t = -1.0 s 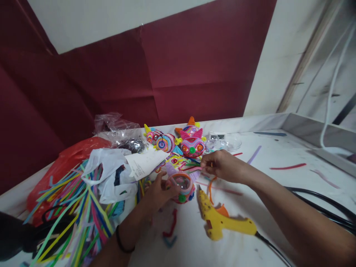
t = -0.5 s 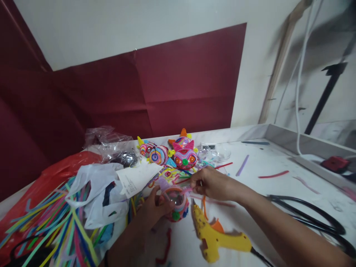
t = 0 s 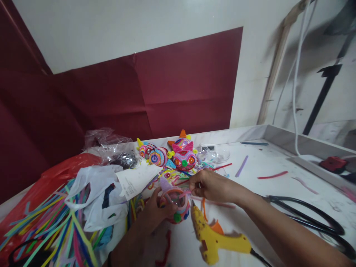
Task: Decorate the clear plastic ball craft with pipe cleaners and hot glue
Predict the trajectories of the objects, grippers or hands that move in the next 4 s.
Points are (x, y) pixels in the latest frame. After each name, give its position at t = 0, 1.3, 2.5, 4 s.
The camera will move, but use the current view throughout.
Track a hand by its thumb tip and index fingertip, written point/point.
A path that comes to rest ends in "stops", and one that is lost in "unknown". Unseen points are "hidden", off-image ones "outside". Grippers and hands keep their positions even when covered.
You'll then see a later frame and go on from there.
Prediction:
clear plastic ball craft with purple ears: (175, 204) (168, 195) stops
left hand: (174, 204)/(165, 189) (169, 199)/(165, 185) stops
right hand: (200, 192)/(195, 198) (204, 175)/(204, 179) (202, 189)/(197, 193) (223, 256)/(209, 232)

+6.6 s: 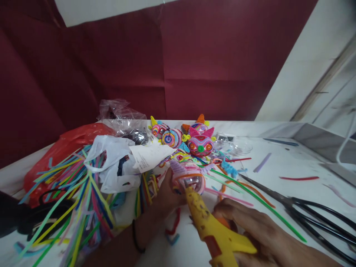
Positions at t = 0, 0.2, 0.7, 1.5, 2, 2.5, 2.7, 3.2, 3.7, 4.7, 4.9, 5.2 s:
clear plastic ball craft with purple ears: (189, 180) (189, 181) (189, 182) (189, 181) (188, 181) (188, 181) (188, 180) (188, 180) (187, 179) (184, 177) (182, 176) (182, 175)
yellow hot glue gun: (216, 231) (214, 230) (213, 229) (213, 227) (215, 227) (212, 227) (213, 227) (217, 227) (219, 225) (224, 218) (224, 217) (224, 215)
left hand: (197, 199)/(181, 165) (197, 199)/(181, 165) (196, 203)/(179, 165) (196, 204)/(179, 164) (196, 201)/(179, 164) (195, 200)/(179, 164) (195, 201)/(179, 163) (195, 200)/(177, 164) (198, 194)/(183, 165) (193, 192)/(179, 169) (191, 191)/(177, 170) (190, 188)/(177, 169)
right hand: (232, 259)/(209, 219) (231, 258)/(210, 220) (227, 257)/(211, 222) (230, 254)/(216, 216) (233, 251)/(216, 216) (231, 253)/(215, 216) (231, 254)/(217, 217) (237, 253)/(220, 215) (238, 251)/(222, 215) (237, 241)/(222, 210) (237, 236)/(221, 207) (235, 233)/(222, 214)

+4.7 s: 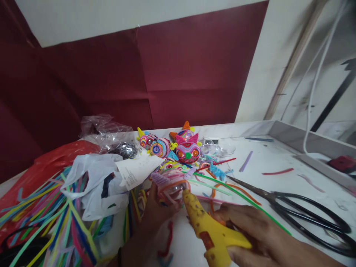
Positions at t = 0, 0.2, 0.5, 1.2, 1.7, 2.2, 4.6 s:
clear plastic ball craft with purple ears: (173, 190) (171, 189) (171, 188) (162, 179) (165, 181) (168, 183) hidden
yellow hot glue gun: (212, 230) (212, 228) (212, 226) (209, 249) (208, 259) stops
light pink pipe cleaner: (214, 200) (214, 200) (214, 200) (214, 200) (204, 197) (201, 187) (177, 189)
left hand: (182, 205)/(167, 181) (180, 204)/(165, 182) (179, 201)/(165, 182) (170, 186)/(157, 175) (172, 189)/(160, 175) (176, 194)/(163, 177) unknown
right hand: (227, 252)/(211, 220) (225, 248)/(210, 218) (224, 244)/(211, 225) outside/(213, 244) (208, 210)/(205, 208) (206, 188)/(206, 196) (184, 190)/(186, 198)

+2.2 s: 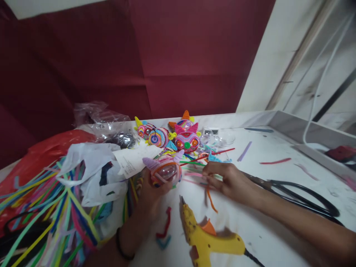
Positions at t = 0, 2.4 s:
light pink pipe cleaner: (199, 175) (176, 177)
right hand: (204, 176)/(203, 184) (182, 178)/(184, 185)

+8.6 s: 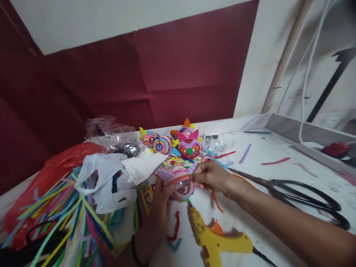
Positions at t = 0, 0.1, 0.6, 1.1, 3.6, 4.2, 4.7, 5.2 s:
clear plastic ball craft with purple ears: (180, 185) (180, 185) (180, 185) (181, 186) (172, 160) (185, 147) stops
light pink pipe cleaner: (183, 179) (182, 180) (183, 180) (183, 180) (174, 158) (187, 144) stops
left hand: (174, 184)/(172, 171) (175, 184)/(172, 171) (175, 185)/(172, 170) (175, 186)/(172, 169) (166, 160)/(163, 149) (178, 146)/(172, 134) (175, 146)/(173, 134) unknown
right hand: (186, 181)/(198, 180) (185, 181)/(198, 180) (186, 180)/(198, 181) (186, 181)/(199, 182) (181, 155)/(191, 157) (194, 141)/(203, 144) stops

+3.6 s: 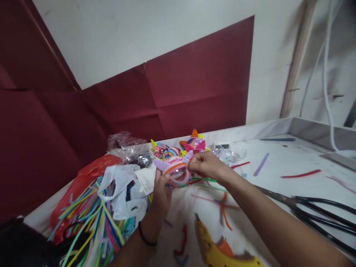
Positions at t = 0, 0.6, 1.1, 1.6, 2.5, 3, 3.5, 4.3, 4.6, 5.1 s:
clear plastic ball craft with purple ears: (176, 172) (188, 159) (187, 158) (187, 158) (187, 159) (188, 159) (185, 160) stops
light pink pipe cleaner: (179, 170) (190, 156) (189, 156) stops
left hand: (171, 172)/(169, 161) (181, 159)/(177, 147) (179, 158)/(179, 147) unknown
right hand: (185, 167)/(194, 170) (197, 153)/(206, 157) (195, 153)/(206, 157) (196, 152)/(205, 159) (196, 153)/(206, 159) (196, 153)/(205, 160) (194, 154)/(203, 160) stops

